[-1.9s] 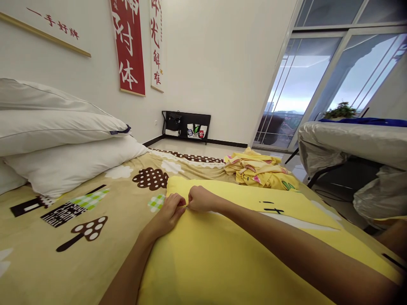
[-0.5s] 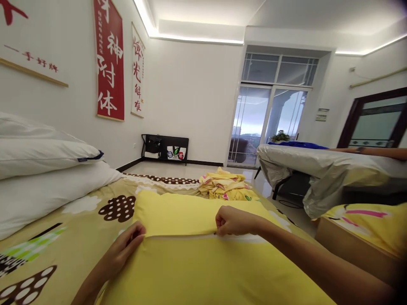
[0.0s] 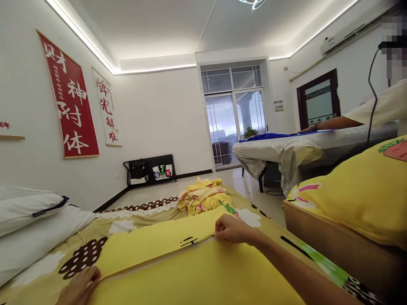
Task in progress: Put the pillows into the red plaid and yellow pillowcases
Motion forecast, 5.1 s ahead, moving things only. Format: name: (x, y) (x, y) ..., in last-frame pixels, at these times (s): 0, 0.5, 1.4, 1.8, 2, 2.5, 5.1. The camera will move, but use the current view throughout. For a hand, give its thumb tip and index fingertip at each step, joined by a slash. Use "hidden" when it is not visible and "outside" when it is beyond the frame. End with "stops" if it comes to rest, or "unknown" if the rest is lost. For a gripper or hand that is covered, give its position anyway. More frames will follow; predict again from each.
pillow in yellow bunny pillowcase: (188, 267) (191, 254) (183, 261) (183, 265) (181, 266) (180, 268) (185, 252)
left hand: (102, 276)/(105, 277) (210, 239)/(210, 241) (217, 236)/(217, 236) (229, 231)/(229, 234) (229, 232)/(230, 237) (229, 234)/(227, 239) (111, 264)/(112, 265)
right hand: (221, 238)/(220, 239) (221, 240)/(221, 242) (240, 232)/(242, 236) (236, 231)/(241, 236) (236, 231)/(240, 237) (241, 230)/(239, 234) (215, 226)/(215, 214)

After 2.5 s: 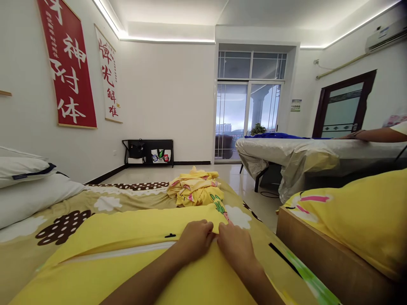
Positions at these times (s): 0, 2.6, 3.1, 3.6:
pillow in yellow bunny pillowcase: (151, 258) (164, 240) (153, 242) outside
left hand: (212, 234)/(209, 238) (82, 241)/(85, 240) (64, 246)/(70, 245) unknown
right hand: (227, 232)/(224, 236) (199, 220)/(203, 208) (237, 232)/(236, 232) (271, 277)/(259, 236)

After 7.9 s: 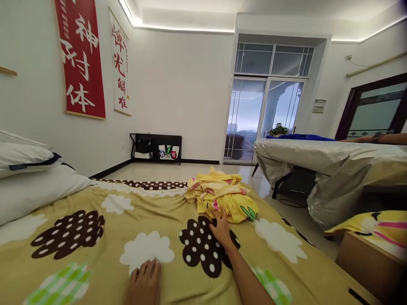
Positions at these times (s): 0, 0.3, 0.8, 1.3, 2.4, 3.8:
yellow bunny pillowcase: (213, 188) (213, 188) (213, 195) (212, 195) (206, 183) (149, 297)
left hand: (147, 286)/(159, 265) (149, 285)/(161, 267) (150, 285)/(162, 266) (149, 285)/(161, 266) (149, 289)/(161, 265) (87, 244)/(103, 226)
right hand: (211, 227)/(211, 213) (214, 220)/(212, 213) (230, 206)/(229, 193) (211, 231)/(208, 223) (239, 114)/(234, 113) unknown

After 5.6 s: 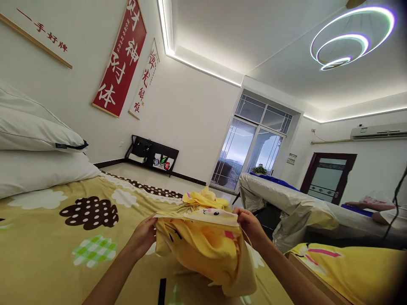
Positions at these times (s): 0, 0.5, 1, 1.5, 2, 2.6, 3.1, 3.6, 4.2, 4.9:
yellow bunny pillowcase: (203, 246) (188, 264) (177, 248) (181, 258) (190, 254) (211, 246) (220, 222) (187, 265) (180, 256) (204, 265)
left hand: (159, 217)/(163, 217) (167, 212)/(177, 218) (143, 200)/(159, 196) unknown
right hand: (235, 220)/(233, 220) (208, 222)/(204, 222) (192, 300)/outside (184, 256)/(190, 253) (241, 185)/(244, 192) (266, 166)/(265, 167) (311, 132)/(311, 129) (232, 223)/(225, 218) (218, 216)/(216, 222) (243, 214)/(248, 222)

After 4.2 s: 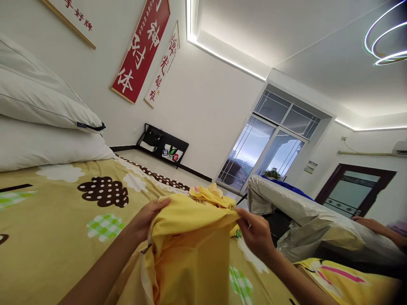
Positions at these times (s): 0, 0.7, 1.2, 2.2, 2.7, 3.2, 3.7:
yellow bunny pillowcase: (189, 250) (212, 263) (207, 259) (227, 263) (219, 236) (203, 285) (195, 261)
left hand: (174, 201)/(181, 200) (192, 229)/(195, 222) (191, 214)/(195, 204) (169, 247)/(172, 244) (153, 205)/(153, 209) (177, 216)/(177, 229) (185, 214)/(201, 218)
right hand: (234, 216)/(230, 222) (261, 218)/(264, 227) (233, 241)/(228, 232) (312, 193)/(303, 197) unknown

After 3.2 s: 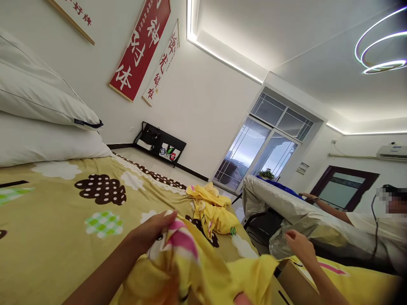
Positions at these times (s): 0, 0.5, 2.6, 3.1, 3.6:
yellow bunny pillowcase: (200, 275) (193, 254) hidden outside outside
left hand: (176, 213)/(177, 224) (185, 210)/(199, 215) outside/(213, 291) (262, 276)/(261, 273) (207, 143)/(207, 141)
right hand: (279, 227)/(284, 235) (195, 280)/(197, 256) unknown

